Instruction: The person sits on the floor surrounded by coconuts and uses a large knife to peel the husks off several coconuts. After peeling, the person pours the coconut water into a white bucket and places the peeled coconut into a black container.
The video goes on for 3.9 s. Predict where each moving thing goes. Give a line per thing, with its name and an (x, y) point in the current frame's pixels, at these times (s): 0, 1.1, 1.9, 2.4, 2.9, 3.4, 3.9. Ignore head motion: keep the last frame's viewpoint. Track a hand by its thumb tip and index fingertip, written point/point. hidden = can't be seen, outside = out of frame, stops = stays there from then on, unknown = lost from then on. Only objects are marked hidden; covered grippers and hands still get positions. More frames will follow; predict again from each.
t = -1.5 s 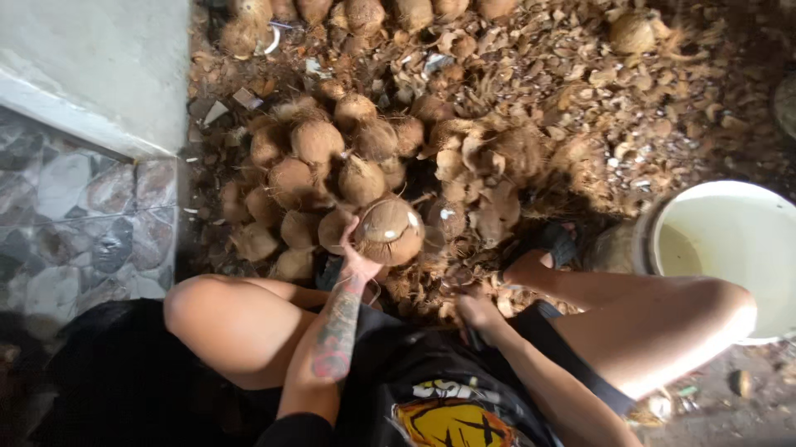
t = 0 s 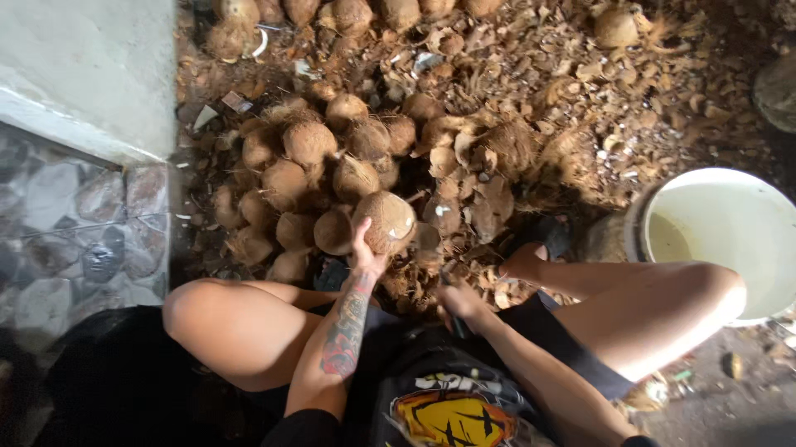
brown coconut with chipped shell: (384, 223) (391, 226) (413, 223) (404, 230) (398, 224) (406, 227) (406, 228)
large curved knife: (450, 298) (441, 261) (440, 264) (599, 363) (553, 262) (439, 263) (540, 287)
left hand: (370, 218)/(365, 213) (373, 224)/(374, 222) (376, 214)/(397, 213) (392, 224)/(386, 215) (375, 213)/(378, 224) (373, 215)/(389, 213) (388, 217)/(401, 217)
right hand: (434, 305)/(445, 321) (440, 299)/(449, 311) (440, 326)/(460, 346) (476, 316)/(482, 326) (470, 313)/(468, 317) (446, 320)/(460, 331) (481, 330)/(501, 284)

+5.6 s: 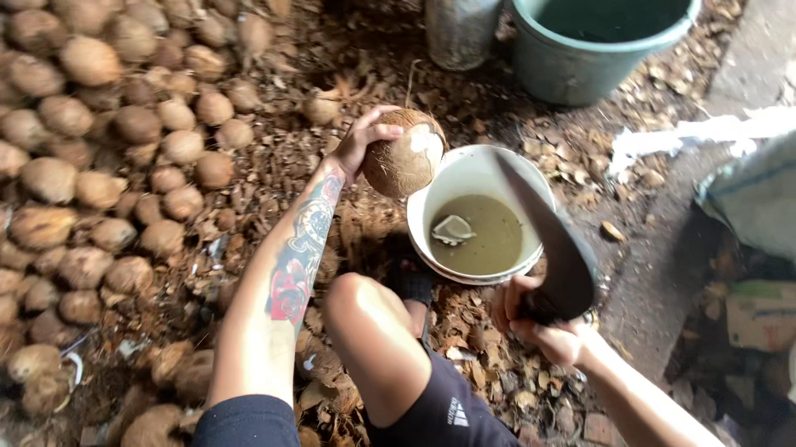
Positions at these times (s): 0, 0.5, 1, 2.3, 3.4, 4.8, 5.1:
brown coconut with chipped shell: (403, 153) (449, 177) (458, 184) (494, 121) (492, 118) (495, 123) (497, 126)
large curved knife: (560, 246) (500, 248) (493, 253) (524, 217) (522, 215) (526, 218) (528, 219)
left hand: (405, 140)/(409, 111) (463, 179)/(469, 144) (472, 202)/(473, 153) (501, 157)/(530, 89) (503, 157)/(533, 85) (511, 165)/(536, 87) (515, 172)/(540, 92)
right hand: (503, 326)/(511, 327) (508, 307)/(512, 314) (505, 311)/(505, 314) (545, 268)/(541, 273) (540, 264)/(538, 270) (539, 266)/(540, 275) (542, 267)/(543, 278)

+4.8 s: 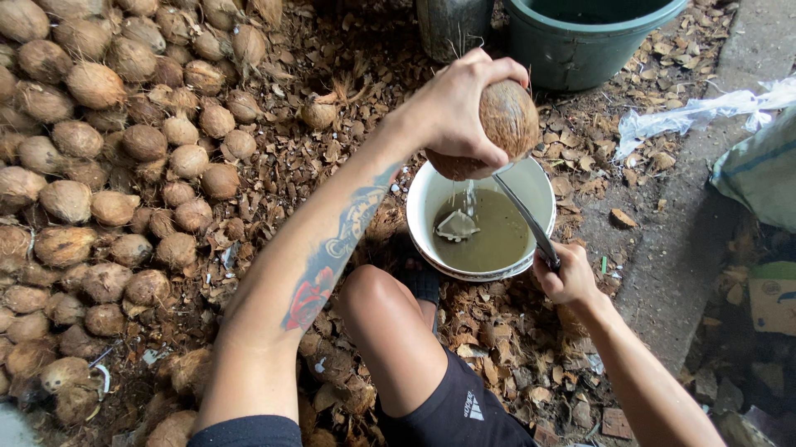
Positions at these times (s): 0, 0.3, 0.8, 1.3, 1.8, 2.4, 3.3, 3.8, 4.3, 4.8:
brown coconut with chipped shell: (485, 128) (488, 130) (482, 143) (456, 188) (293, 241) outside (285, 440) outside (281, 442) (299, 430)
large curved knife: (529, 220) (531, 220) (525, 229) (520, 251) (437, 206) (283, 393) (331, 442) outside outside (284, 434)
left hand: (504, 170)/(525, 88) (508, 177)/(530, 94) (497, 201)/(529, 125) (481, 196)/(463, 158) (245, 244)/(275, 226) outside/(259, 446) outside/(276, 433) outside/(238, 446) outside/(270, 433) outside/(284, 432)
right hand: (544, 269)/(545, 278) (547, 269)/(549, 280) (539, 280)/(543, 291) (526, 297)/(534, 282) (450, 279)/(466, 226) outside outside outside outside outside

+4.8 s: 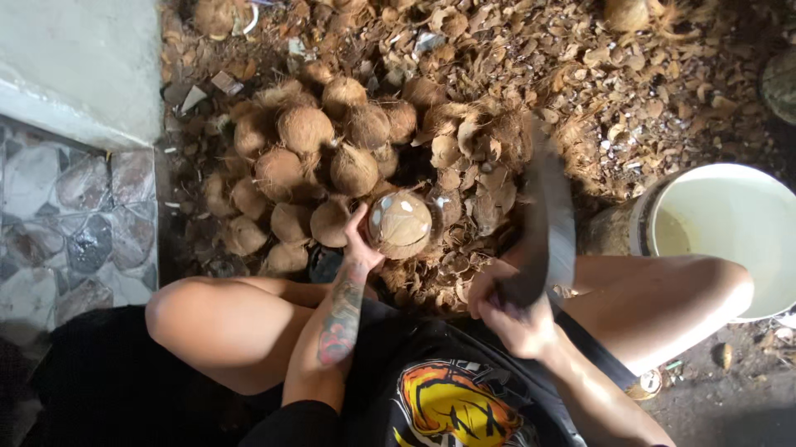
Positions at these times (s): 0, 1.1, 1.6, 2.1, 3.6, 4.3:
brown coconut with chipped shell: (399, 225) (388, 220) (395, 228) (394, 216) (389, 205) (399, 229)
large curved knife: (547, 236) (458, 247) (449, 261) (612, 370) (428, 259) (446, 266)
left hand: (366, 214)/(382, 213) (360, 206)/(378, 202) (386, 217)/(379, 204) (387, 215)/(378, 199) (350, 209)/(383, 193) (381, 209)/(388, 210)
right hand: (475, 311)/(473, 323) (462, 293)/(471, 321) (443, 306)/(454, 324) (467, 324)/(467, 331) (457, 336)/(463, 345) (444, 306)/(454, 329)

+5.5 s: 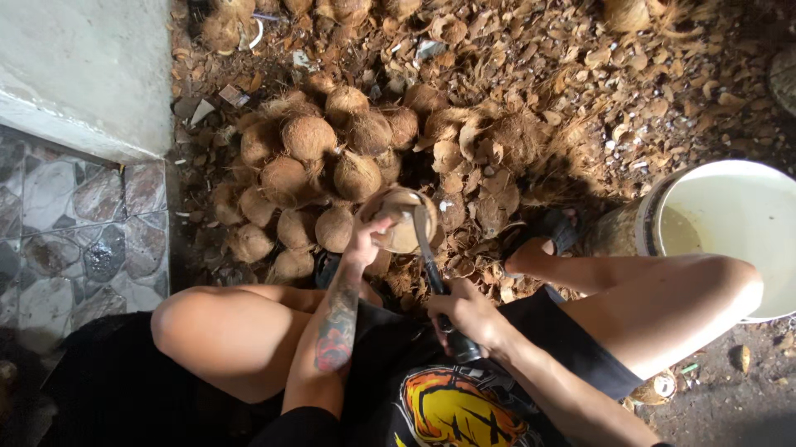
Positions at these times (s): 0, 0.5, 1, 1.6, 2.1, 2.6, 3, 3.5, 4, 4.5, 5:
brown coconut with chipped shell: (403, 220) (397, 221) (389, 207) (394, 214) (396, 210) (389, 215) (391, 205) (395, 212) (487, 163) outside outside
large curved knife: (430, 263) (548, 249) (461, 236) (432, 251) (434, 260) (467, 260) (504, 223) (439, 229) (660, 257) outside outside
left hand: (397, 217)/(395, 187) (386, 210)/(391, 204) (371, 195)/(374, 193) (386, 208)/(378, 191) (361, 198)/(386, 192) (370, 195)/(380, 202) (374, 194)/(378, 190) (383, 198)/(377, 194) (444, 143)/(484, 140) outside outside
right hand: (426, 319)/(436, 332) (466, 319)/(474, 323) (459, 293)/(470, 303) (439, 303)/(443, 315) (457, 320)/(468, 314) (443, 309)/(450, 288) (467, 285)/(469, 288) (450, 291)/(457, 292) (613, 360)/(617, 360) (777, 344)/(779, 342) (784, 357)/(787, 352)

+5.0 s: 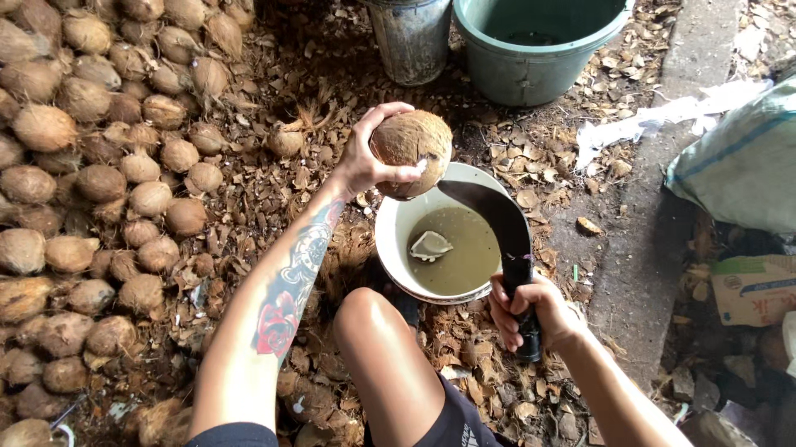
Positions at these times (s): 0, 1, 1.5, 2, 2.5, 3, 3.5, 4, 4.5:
brown coconut with chipped shell: (409, 154) (440, 127) (444, 133) (448, 139) (451, 137) (453, 142) (453, 148) (450, 151) (446, 154)
large curved knife: (510, 236) (500, 232) (504, 234) (504, 237) (506, 238) (506, 243) (503, 248) (498, 248) (495, 251)
left hand: (417, 186)/(410, 113) (438, 182)/(456, 93) (444, 194)/(458, 101) (446, 199)/(464, 105) (451, 200)/(470, 108) (452, 205)/(471, 113) (452, 210)/(470, 120) (448, 212)/(470, 124) (443, 217)/(467, 126)
right hand: (512, 316)/(511, 308) (501, 305)/(498, 303) (494, 313)/(493, 313) (492, 316)/(493, 313) (494, 317)/(494, 315) (493, 320)/(493, 316) (490, 322)/(491, 321) (487, 326)/(488, 322) (483, 324)/(484, 322)

